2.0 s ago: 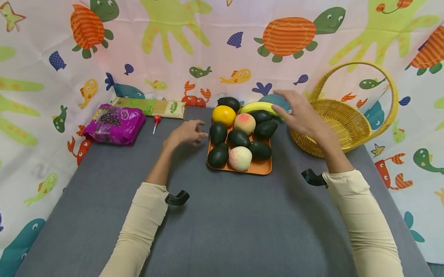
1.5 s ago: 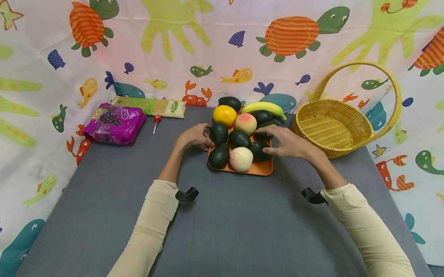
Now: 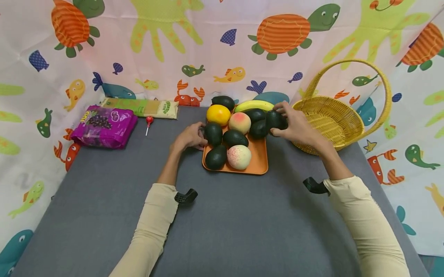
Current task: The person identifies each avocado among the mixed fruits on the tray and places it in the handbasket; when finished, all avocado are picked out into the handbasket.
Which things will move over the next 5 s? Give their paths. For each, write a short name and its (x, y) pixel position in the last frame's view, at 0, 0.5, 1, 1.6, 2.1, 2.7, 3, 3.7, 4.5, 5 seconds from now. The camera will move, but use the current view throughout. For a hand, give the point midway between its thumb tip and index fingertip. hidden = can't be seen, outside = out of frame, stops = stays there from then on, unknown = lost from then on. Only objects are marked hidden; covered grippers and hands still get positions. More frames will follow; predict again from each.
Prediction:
dark green avocado: (276, 120) (318, 95) (326, 107) (326, 114) (325, 118) stops
dark green avocado: (259, 129) (259, 129) (259, 129) (259, 129) (259, 129) (259, 129) (259, 129) (258, 128) (258, 126) (272, 117)
right hand: (274, 120) (316, 92) (322, 104) (327, 112) (324, 108) (303, 100) (284, 109) (257, 126) (255, 128) (269, 118)

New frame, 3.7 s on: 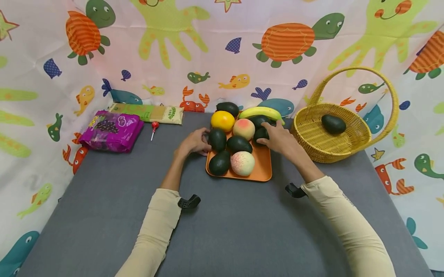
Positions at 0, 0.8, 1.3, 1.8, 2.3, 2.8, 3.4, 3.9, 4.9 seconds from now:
dark green avocado: (262, 134) (262, 132) (276, 123) (314, 112) (315, 122) hidden hidden (314, 128) (314, 128)
yellow wicker handbasket: (331, 133) (331, 133) (331, 133) (331, 133) (331, 133) (326, 136) stops
right hand: (261, 131) (259, 134) (273, 124) (310, 113) (312, 122) (296, 135) (270, 126) (243, 140) (236, 143)

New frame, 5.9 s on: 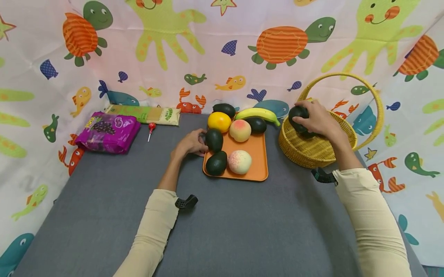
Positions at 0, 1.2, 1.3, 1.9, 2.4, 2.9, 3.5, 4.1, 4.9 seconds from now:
dark green avocado: (299, 118) (292, 130) stops
dark green avocado: (216, 163) (216, 163) (216, 163) (216, 163) (215, 163) (213, 161) (230, 140) (297, 111) (332, 147)
right hand: (294, 113) (292, 121) (289, 120) (241, 132) (213, 155) (209, 162) (224, 141) (294, 108) (332, 138)

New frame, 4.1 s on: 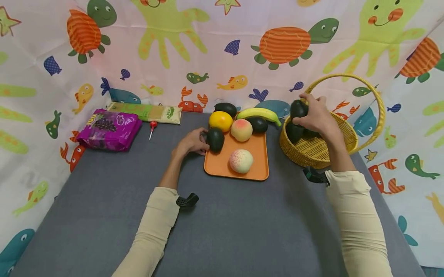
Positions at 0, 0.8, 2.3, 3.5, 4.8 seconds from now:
dark green avocado: (299, 111) (334, 147) (338, 143) stops
dark green avocado: (215, 139) (215, 139) (215, 140) (220, 130) (321, 141)
right hand: (296, 109) (333, 139) (221, 127) (217, 127) (319, 132)

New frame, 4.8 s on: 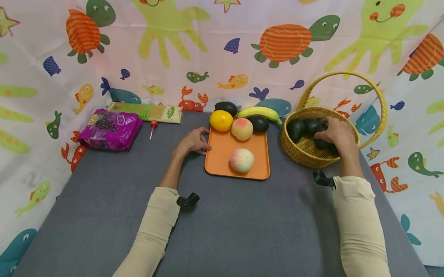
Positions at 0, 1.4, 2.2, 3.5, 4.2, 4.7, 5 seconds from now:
dark green avocado: (258, 124) (258, 124) (254, 122) (297, 118) (309, 144) stops
right hand: (320, 130) (294, 116) (256, 120) (294, 115) (304, 141) (306, 135) (296, 120)

